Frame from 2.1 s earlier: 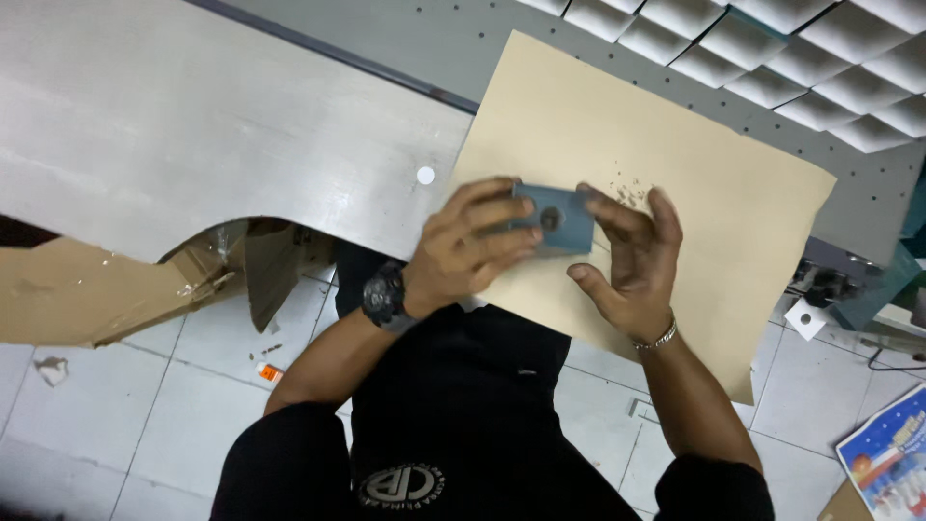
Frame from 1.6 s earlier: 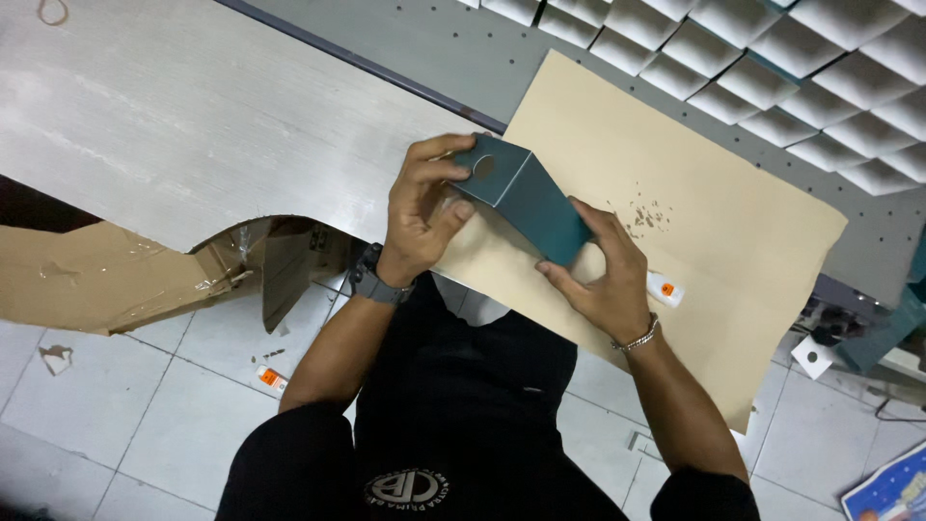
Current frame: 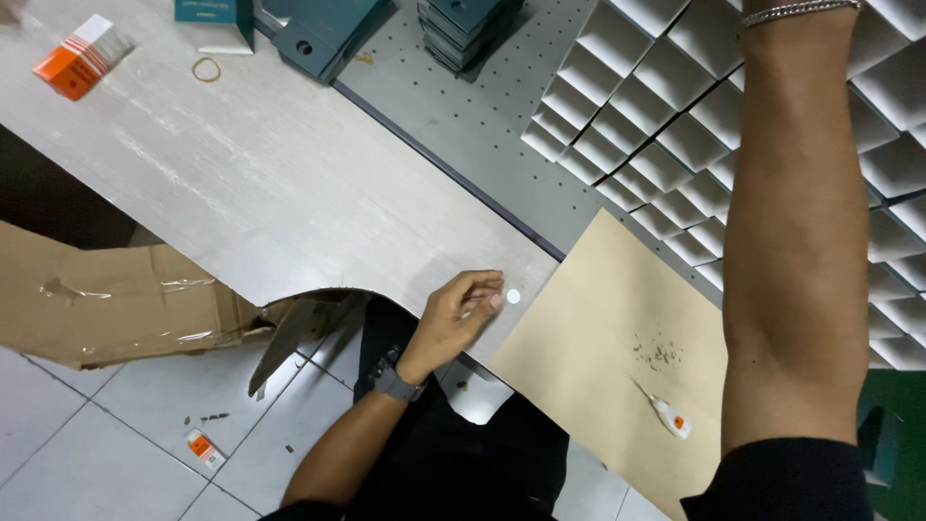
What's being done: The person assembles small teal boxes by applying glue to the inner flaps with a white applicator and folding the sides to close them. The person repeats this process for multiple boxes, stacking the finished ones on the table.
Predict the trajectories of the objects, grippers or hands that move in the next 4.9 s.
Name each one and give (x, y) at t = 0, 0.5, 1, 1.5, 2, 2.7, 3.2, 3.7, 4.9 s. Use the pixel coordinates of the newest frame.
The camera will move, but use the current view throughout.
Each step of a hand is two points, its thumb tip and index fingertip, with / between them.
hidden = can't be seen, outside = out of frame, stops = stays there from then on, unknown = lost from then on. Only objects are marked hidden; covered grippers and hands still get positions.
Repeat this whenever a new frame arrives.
teal box with round hole: hidden hidden hidden hidden hidden hidden (517, 213) (661, 367) (658, 385)
stack of flat teal box blanks: (327, 26) (327, 26) (327, 26) (299, 8) (314, 16) (490, 202) (548, 242) stops
left hand: (499, 300)/(501, 276) (476, 258)/(471, 230) (272, 66)/(231, 51) (296, 54)/(277, 40) (292, 43)/(292, 47) (455, 166)/(410, 131) (539, 259)/(505, 170) (649, 451)/(650, 326) (643, 421)/(666, 331)

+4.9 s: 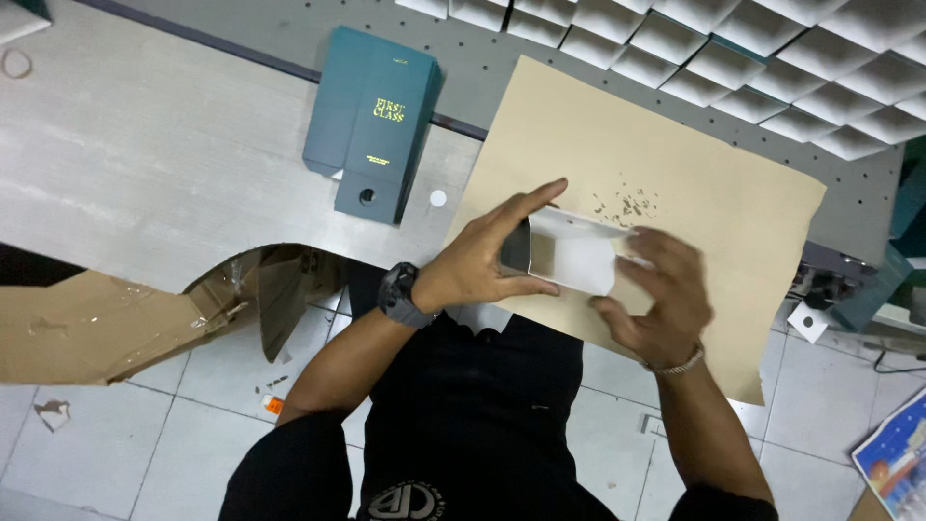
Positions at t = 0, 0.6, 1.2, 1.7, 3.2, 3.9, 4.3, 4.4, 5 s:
white glue bottle with nozzle: hidden hidden hidden hidden (673, 280) (642, 281) (638, 290) (635, 291) (636, 278)
left hand: (559, 293)/(560, 183) (555, 278)/(561, 259) (547, 276)/(553, 270) (538, 271)/(546, 269) stops
right hand: (587, 302)/(617, 266) (590, 273)/(587, 266) (584, 280)/(590, 257) (584, 276)/(594, 262) (663, 285)/(681, 272) (615, 275)/(634, 268) (613, 288)/(632, 276) (612, 290)/(631, 277) (615, 278)/(635, 265)

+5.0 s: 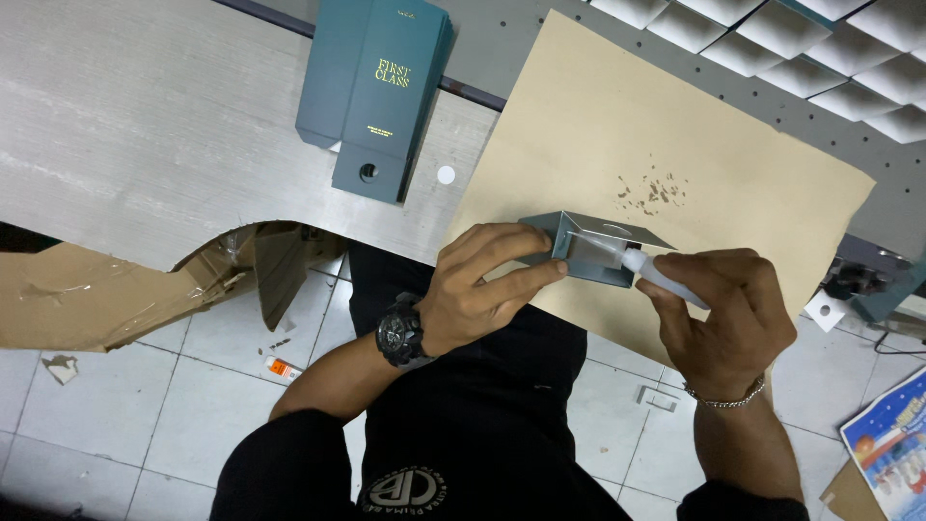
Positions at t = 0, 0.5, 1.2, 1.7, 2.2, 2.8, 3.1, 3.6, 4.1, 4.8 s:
white glue bottle with nozzle: (666, 276) (665, 281) (677, 304) (687, 312) (690, 315) (701, 319) (717, 312) (720, 292) (680, 267) hidden
right hand: (642, 277)/(666, 264) (644, 282)/(667, 268) (654, 306)/(680, 292) (670, 306)/(693, 303) (674, 310)/(698, 307) (684, 313)/(711, 309) (697, 305)/(729, 303) (705, 286)/(728, 278) (661, 264)/(677, 250) (655, 252)/(620, 217)

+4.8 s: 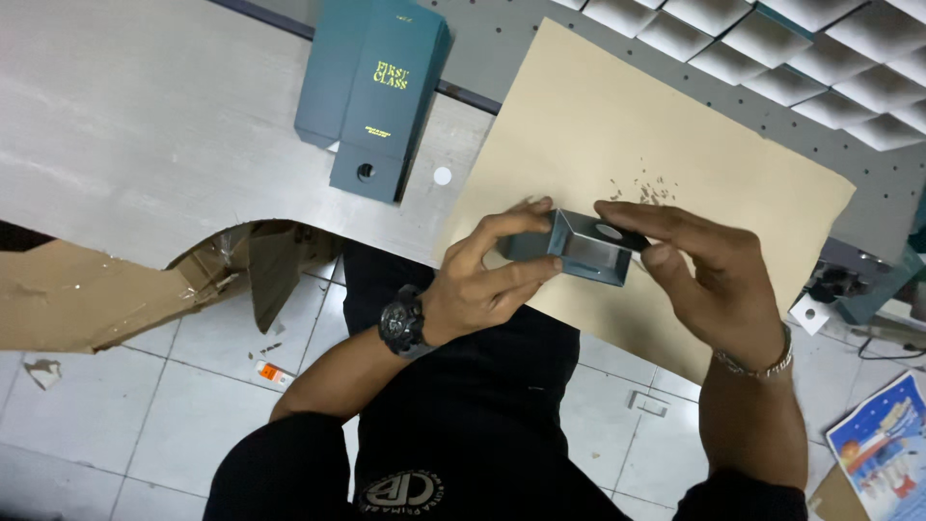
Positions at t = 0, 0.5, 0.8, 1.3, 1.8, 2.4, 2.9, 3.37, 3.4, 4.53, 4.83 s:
teal box with round hole: (582, 246) (568, 243) (571, 243) (575, 244) (581, 243) (579, 241) (578, 242) (580, 241) (580, 240) (584, 240) (544, 213)
left hand: (549, 267)/(560, 261) (552, 269)/(553, 260) (553, 270)/(546, 253) (554, 271)/(548, 253) (557, 265)/(566, 258) (554, 260)/(567, 260) (554, 274)/(574, 273) (552, 280)/(578, 274) (553, 280)/(578, 275) (571, 269)/(586, 261) (523, 229)/(527, 206)
right hand: (646, 248)/(611, 216) (593, 275)/(585, 253) (588, 272)/(580, 253) (588, 268)/(580, 256) (591, 267)/(581, 255) (592, 268)/(598, 266) (589, 285)/(596, 267) (594, 284)/(596, 266) (595, 284)/(596, 266) (591, 277)/(660, 225) (549, 269)/(594, 199)

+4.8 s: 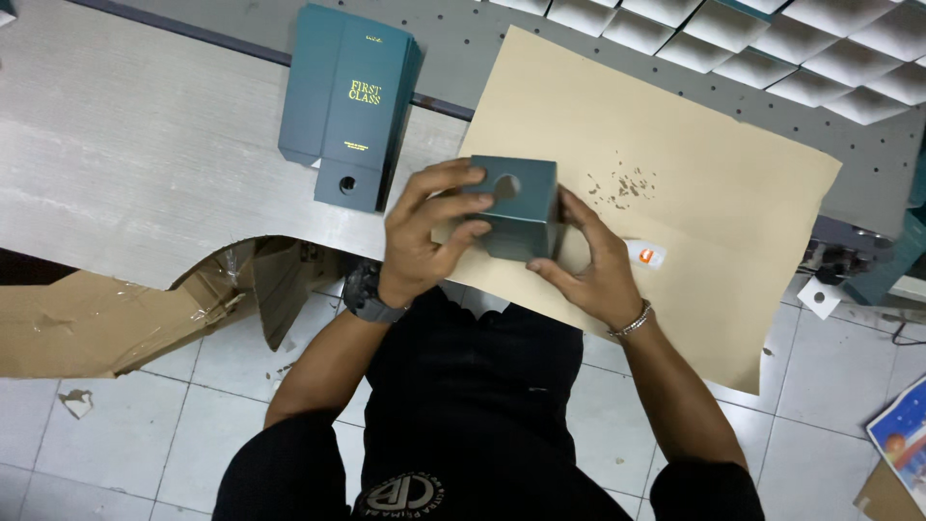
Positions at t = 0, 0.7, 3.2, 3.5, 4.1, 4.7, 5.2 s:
teal box with round hole: hidden hidden (357, 94) (339, 77) (524, 180) (565, 263) (569, 258)
left hand: (489, 221)/(489, 198) (435, 175)/(442, 115) (402, 130)/(307, 55) (375, 112)/(295, 34) (524, 275)/(482, 123) (546, 265)/(527, 272) (550, 318)/(566, 216)
right hand: (529, 263)/(567, 190) (510, 288)/(556, 218) (888, 232)/(921, 170) (602, 273)/(630, 227) (620, 278)/(676, 184) (579, 246)/(604, 236) (623, 203)/(579, 209)

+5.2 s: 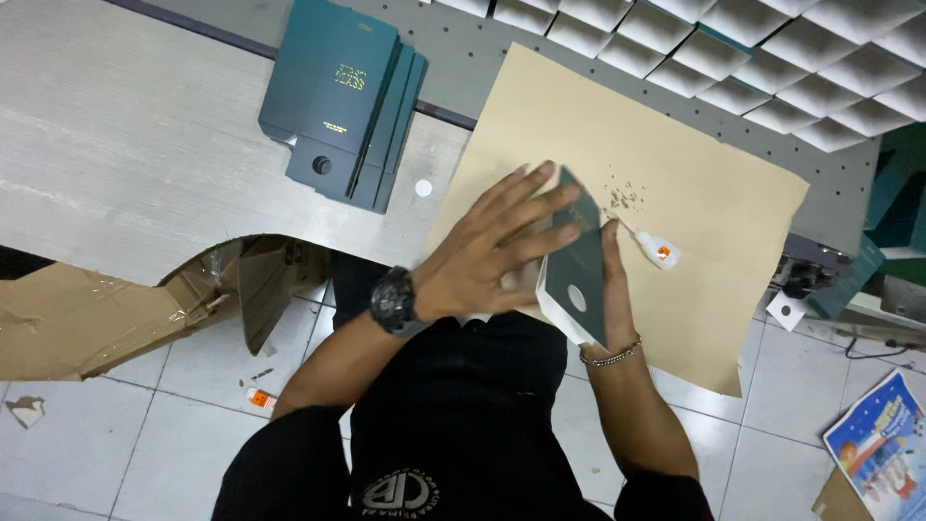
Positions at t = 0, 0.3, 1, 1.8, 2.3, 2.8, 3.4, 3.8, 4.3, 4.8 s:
teal box with round hole: (572, 260) (585, 232) (579, 250) stops
white glue bottle with nozzle: (658, 250) (658, 250) (658, 250) (658, 250) (658, 250) (658, 250) (703, 271) (655, 283) (643, 284) (643, 277)
left hand: (557, 316)/(577, 218) (573, 287)/(564, 171) (561, 287)/(562, 256) (552, 274)/(558, 270) (540, 259)/(554, 266) (545, 264)/(557, 268) (545, 257)/(553, 266) stops
right hand: (619, 211)/(578, 215) (639, 300)/(660, 280) (594, 290)/(606, 278) (598, 289)/(601, 265) (630, 263)/(638, 214) (674, 238)/(674, 214) (693, 275)/(710, 263) (637, 285)/(654, 273) (625, 285)/(642, 272) (627, 279)/(643, 266)

